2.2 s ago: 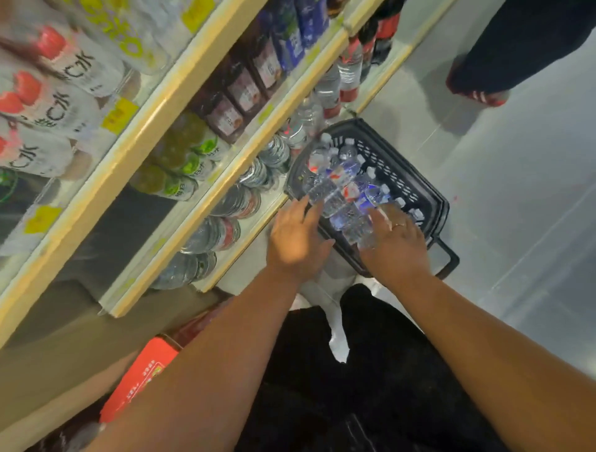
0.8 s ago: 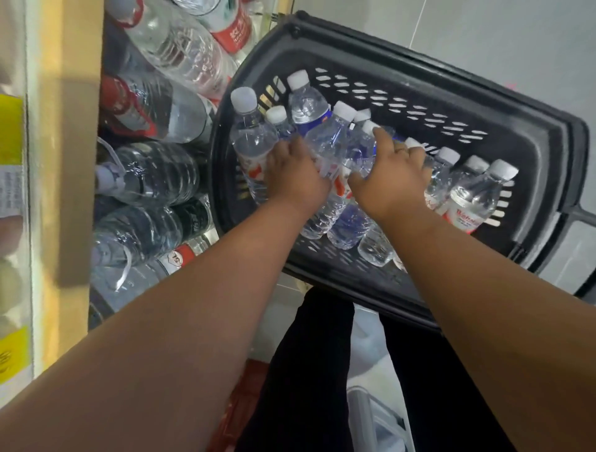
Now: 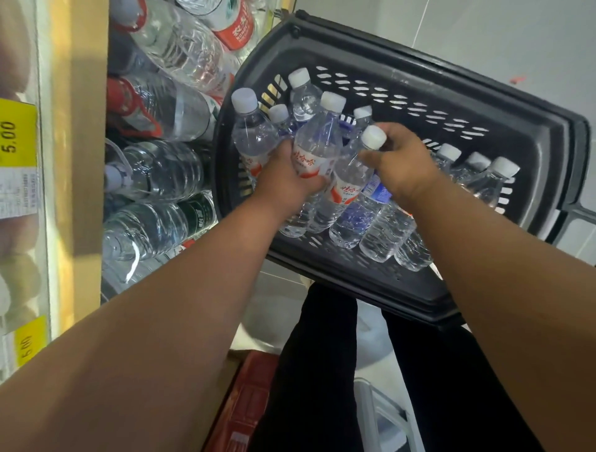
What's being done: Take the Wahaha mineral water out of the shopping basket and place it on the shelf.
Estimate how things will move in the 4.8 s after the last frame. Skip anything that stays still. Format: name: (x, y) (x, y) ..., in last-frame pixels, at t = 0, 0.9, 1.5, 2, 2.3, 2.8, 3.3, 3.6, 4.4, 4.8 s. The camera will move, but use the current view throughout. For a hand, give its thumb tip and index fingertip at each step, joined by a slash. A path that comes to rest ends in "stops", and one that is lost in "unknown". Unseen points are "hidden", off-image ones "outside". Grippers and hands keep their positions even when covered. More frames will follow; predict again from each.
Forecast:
Wahaha water bottle with red and white label: (312, 163) (308, 167) (320, 309) outside outside outside outside outside outside outside
Wahaha water bottle with red and white label: (346, 184) (356, 187) (399, 283) outside outside outside outside outside outside outside
left hand: (328, 178)/(308, 147) (328, 195)/(301, 130) (374, 295)/(314, 223) outside outside outside outside outside outside outside
right hand: (359, 159)/(364, 132) (358, 174)/(373, 146) (371, 276)/(385, 187) outside/(278, 389) outside outside outside outside outside outside

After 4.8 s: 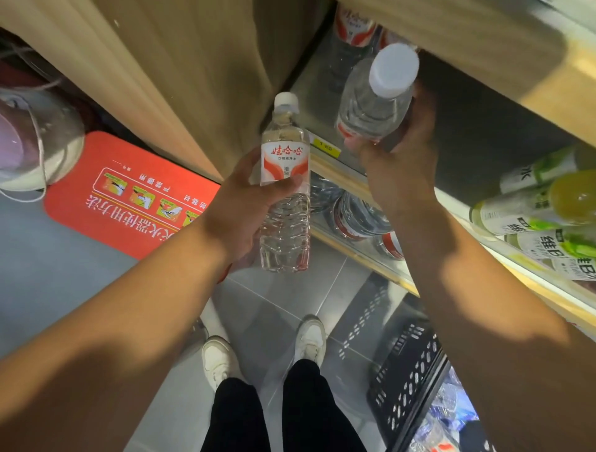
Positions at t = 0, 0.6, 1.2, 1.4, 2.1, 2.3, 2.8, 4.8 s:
Wahaha water bottle with red and white label: (285, 182) (283, 179) (316, 124) (331, 110) (329, 74) (339, 75) (347, 78) (344, 44)
Wahaha water bottle with red and white label: (371, 107) (383, 100) (387, 107) (386, 106) (387, 106) (387, 104) (389, 103) (391, 70)
left hand: (301, 180)/(287, 153) (297, 180)/(276, 147) (336, 154)/(309, 114) (347, 139)/(317, 96) (340, 106)/(309, 54) (348, 104)/(322, 48) (345, 100)/(330, 58) (336, 95)/(324, 69)
right hand: (344, 133)/(397, 74) (361, 124)/(398, 93) (363, 135)/(398, 105) (361, 133)/(392, 106) (367, 136)/(395, 106) (367, 134)/(395, 103) (361, 133)/(389, 101) (376, 110)/(416, 88)

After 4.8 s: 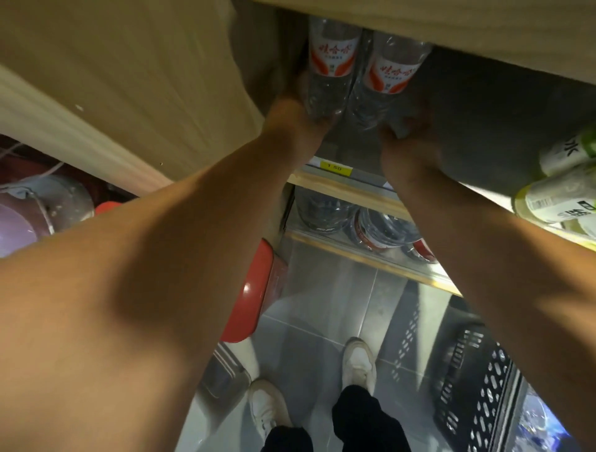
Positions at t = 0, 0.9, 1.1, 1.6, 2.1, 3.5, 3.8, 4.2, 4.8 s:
left hand: (335, 114)/(316, 91) (499, 427)/(481, 325) outside/(591, 388) outside outside outside outside outside unknown
right hand: (381, 119)/(420, 85) outside outside outside outside outside outside unknown

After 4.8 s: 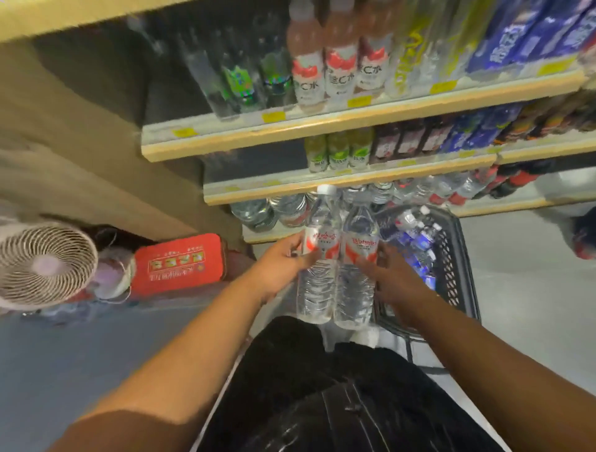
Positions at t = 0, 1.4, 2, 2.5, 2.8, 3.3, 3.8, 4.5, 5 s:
Wahaha water bottle with red and white label: (320, 254) (178, 228) (211, 224) (208, 211) (204, 212) (207, 214) (203, 188) (195, 172) (201, 163)
Wahaha water bottle with red and white label: (358, 261) (197, 209) (225, 208) (215, 183) (219, 172) (225, 163) stops
left hand: (326, 254)/(327, 238) (182, 228)/(180, 219) (210, 227)/(213, 225) (208, 211)/(211, 208) (203, 213)/(207, 210) (206, 215)/(211, 213) (207, 192)/(204, 185) (199, 177)/(185, 167) (203, 167)/(191, 161)
right hand: (352, 252)/(359, 242) (191, 215)/(200, 204) (224, 214)/(229, 203) (218, 194)/(217, 174) (222, 182)/(224, 158) (225, 172)/(231, 151) (231, 171)/(236, 153) stops

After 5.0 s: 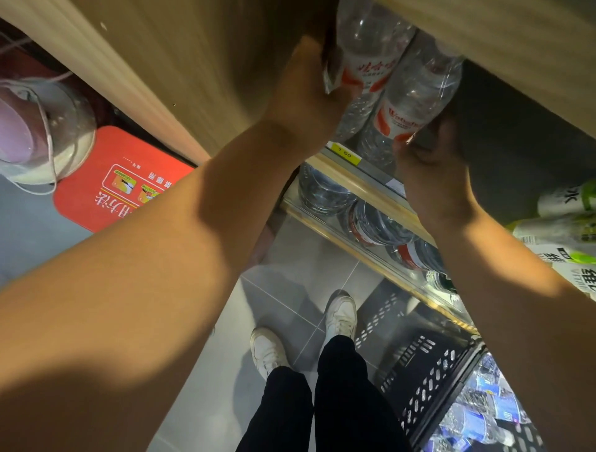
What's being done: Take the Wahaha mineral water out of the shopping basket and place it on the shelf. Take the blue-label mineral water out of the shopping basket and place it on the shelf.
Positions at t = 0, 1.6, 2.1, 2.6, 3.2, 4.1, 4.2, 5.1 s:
Wahaha water bottle with red and white label: (365, 73) (357, 73) (358, 53) (357, 47) (341, 79) stops
Wahaha water bottle with red and white label: (408, 107) (408, 92) (408, 73) (405, 69) (390, 95) stops
left hand: (356, 85)/(341, 46) (358, 92)/(342, 83) (356, 81)/(340, 56) (345, 75)/(333, 82) (343, 182)/(330, 136) outside outside (504, 417)/(529, 390)
right hand: (392, 143)/(425, 103) (376, 128)/(407, 95) (373, 105)/(400, 86) (373, 103)/(407, 74) (393, 194)/(425, 152) outside outside outside

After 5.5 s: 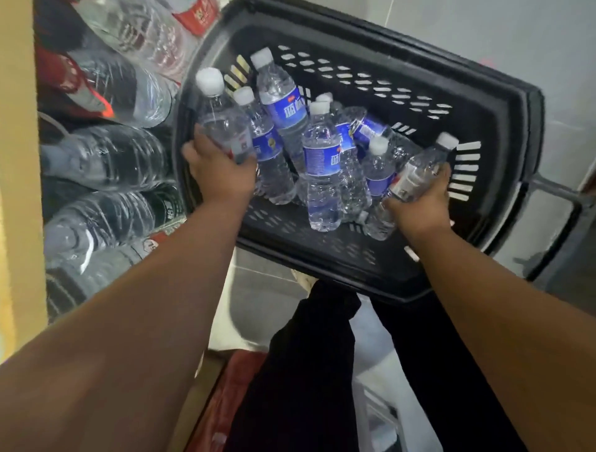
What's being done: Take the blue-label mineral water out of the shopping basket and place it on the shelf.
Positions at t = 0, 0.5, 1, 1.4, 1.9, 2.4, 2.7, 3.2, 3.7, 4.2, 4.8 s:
Wahaha water bottle with red and white label: (228, 130) (246, 141) (297, 170) (249, 267) hidden hidden hidden hidden hidden outside outside
Wahaha water bottle with red and white label: (410, 186) (408, 185) (412, 188) hidden hidden hidden hidden hidden hidden outside outside
left hand: (252, 152)/(204, 129) (268, 157)/(225, 118) (324, 179)/(281, 140) (323, 279)/(218, 174) unknown
right hand: (384, 198)/(447, 163) (390, 186)/(435, 159) (395, 203)/(415, 152) unknown

